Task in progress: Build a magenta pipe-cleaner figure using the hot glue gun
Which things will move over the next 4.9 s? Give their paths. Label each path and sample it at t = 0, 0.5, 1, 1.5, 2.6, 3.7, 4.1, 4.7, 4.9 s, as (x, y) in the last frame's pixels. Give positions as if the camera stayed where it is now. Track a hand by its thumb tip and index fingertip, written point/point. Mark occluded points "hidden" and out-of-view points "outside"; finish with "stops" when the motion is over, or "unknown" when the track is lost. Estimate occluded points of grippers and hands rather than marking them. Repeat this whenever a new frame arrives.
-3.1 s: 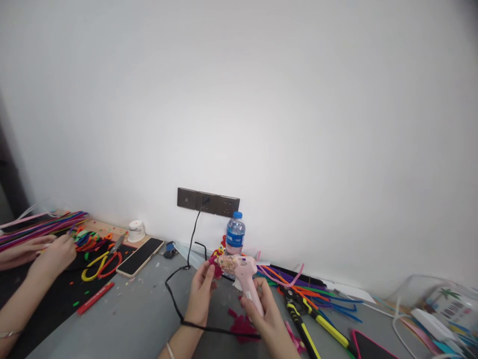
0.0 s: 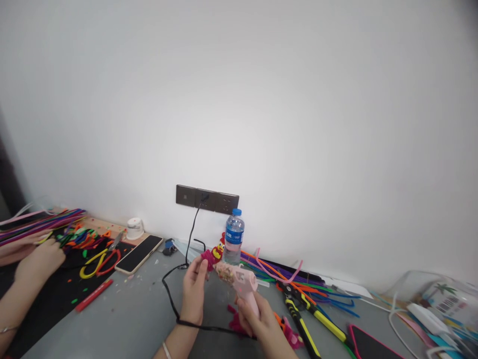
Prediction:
magenta pipe-cleaner figure body: (208, 260) (207, 260) (214, 264) (218, 265) (212, 262) stops
left hand: (206, 261)/(207, 256) (204, 259)/(204, 255) (213, 261)/(213, 258) (218, 264)/(218, 260) (212, 261)/(212, 257) (207, 259)/(208, 255) stops
right hand: (238, 297)/(235, 306) (239, 295)/(234, 299) (246, 291)/(238, 291) (249, 289)/(240, 296) (244, 292)/(236, 301) (242, 292)/(242, 309) (246, 292)/(239, 302) stops

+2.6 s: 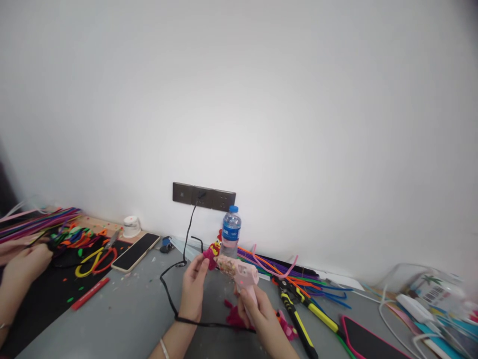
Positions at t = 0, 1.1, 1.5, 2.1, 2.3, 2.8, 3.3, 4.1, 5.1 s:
pink hot glue gun: (244, 276) (243, 276) (245, 275) (242, 276) (243, 275) (256, 271) (106, 302) (111, 311) (111, 311)
magenta pipe-cleaner figure body: (209, 259) (205, 256) (206, 257) (206, 257) (206, 257) (206, 256) (213, 260) (224, 268) (222, 267)
right hand: (241, 288)/(233, 297) (238, 288)/(238, 304) (242, 287)/(235, 297) (239, 289)/(232, 297) (239, 289)/(234, 300) (253, 282)/(245, 295) (119, 332)/(141, 303) (205, 330)/(199, 334) (246, 289)/(245, 279)

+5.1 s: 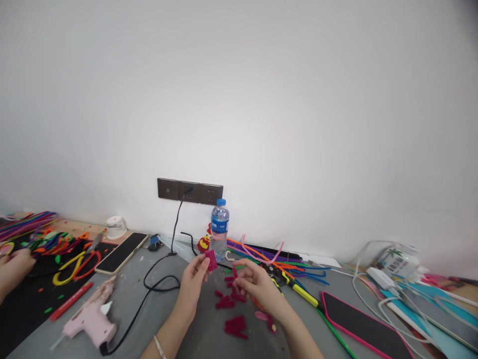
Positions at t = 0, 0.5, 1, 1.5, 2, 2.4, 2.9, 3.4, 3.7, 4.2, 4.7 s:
magenta pipe-cleaner figure body: (211, 260) (215, 263) (216, 264) (219, 267) (223, 271) (218, 267) (222, 269) stops
short magenta pipe-cleaner piece: (235, 273) (235, 269) (233, 259) (231, 259) (233, 261) (232, 262) (228, 266) (225, 268) (226, 270) hidden hidden
left hand: (209, 258)/(210, 256) (213, 261)/(214, 259) (214, 261)/(216, 259) (218, 264)/(222, 261) (222, 267)/(227, 264) (217, 264)/(218, 261) (222, 267)/(222, 266) (223, 269)/(224, 268) (223, 270)/(224, 269) stops
right hand: (234, 279)/(233, 270) (240, 263)/(242, 267) (236, 263)/(237, 264) (236, 263)/(237, 267) (234, 266)/(236, 273) (232, 266)/(234, 275) (230, 269)/(233, 279) (231, 273)/(232, 282) stops

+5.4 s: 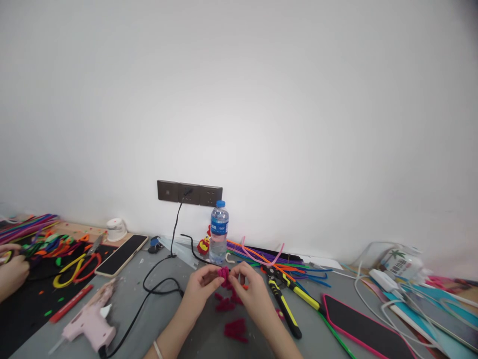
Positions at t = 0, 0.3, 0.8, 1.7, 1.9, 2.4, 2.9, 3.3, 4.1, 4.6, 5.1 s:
short magenta pipe-cleaner piece: hidden hidden hidden hidden hidden (230, 322) (238, 274) (230, 274) hidden hidden hidden
left hand: (226, 278)/(225, 274) (225, 278)/(225, 274) (221, 276)/(220, 264) (218, 270)/(215, 264) (219, 269)/(216, 264) (220, 271)/(217, 266) (220, 272)/(218, 267) (226, 280)/(223, 274) (226, 280)/(223, 272) (225, 277)/(222, 271) (224, 277)/(224, 269)
right hand: (232, 277)/(232, 284) (232, 277)/(232, 285) (236, 267)/(237, 274) (242, 293)/(242, 297) (240, 319)/(235, 320) (241, 322)/(232, 324) (239, 275)/(242, 281) (233, 271)/(235, 280) (232, 275)/(231, 283) (235, 272)/(232, 275) (231, 274)/(231, 275)

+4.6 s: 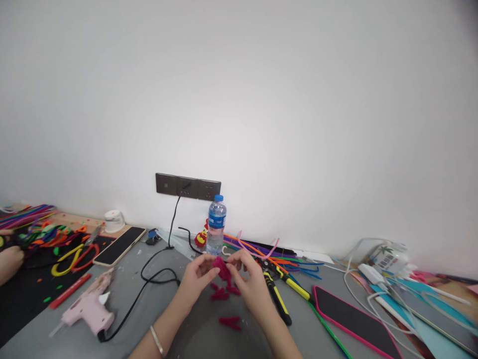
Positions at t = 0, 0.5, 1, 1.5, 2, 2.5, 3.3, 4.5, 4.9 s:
left hand: (221, 268)/(219, 263) (220, 267)/(220, 261) (215, 263)/(210, 261) (217, 266)/(214, 262) (218, 268)/(213, 263) (218, 269)/(214, 264) (221, 272)/(215, 256) (222, 275)/(221, 266) (224, 282)/(217, 278)
right hand: (231, 263)/(228, 266) (227, 265)/(227, 266) (224, 266)/(225, 269) (224, 263)/(227, 265) (223, 264)/(226, 269) (224, 265)/(225, 270) (227, 266)/(226, 272) (227, 271)/(223, 262) (224, 284)/(219, 272)

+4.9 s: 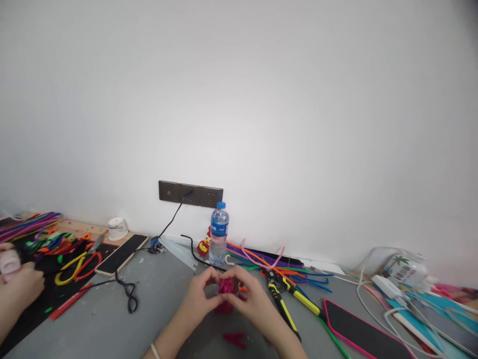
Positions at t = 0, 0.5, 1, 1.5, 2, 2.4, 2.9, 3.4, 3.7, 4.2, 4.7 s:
magenta pipe-cleaner figure body: (226, 286) (235, 304) (230, 294) (231, 308) (220, 277) (218, 272) (217, 271) (216, 270) (212, 266) (211, 270) (212, 271)
yellow and black pliers: (285, 293) (285, 293) (285, 293) (285, 293) (284, 290) (286, 291) (311, 284) (292, 266) (250, 273) (243, 282) (245, 285)
left hand: (228, 294)/(220, 289) (235, 321)/(223, 309) (234, 311)/(216, 298) (229, 323)/(234, 311) (225, 288)/(225, 277) (221, 281)/(220, 269) (222, 279)/(222, 268) (220, 277)/(216, 267) (217, 274)/(211, 265) (217, 276)/(209, 271) (216, 276)/(210, 271)
right hand: (227, 296)/(221, 284) (237, 315)/(227, 300) (227, 310)/(222, 289) (235, 328)/(221, 300) (275, 289)/(278, 276) (282, 299)/(281, 275) (318, 272)/(290, 273) (280, 271)/(282, 244) (257, 290)/(250, 265) (256, 303)/(243, 271) (261, 307)/(243, 278)

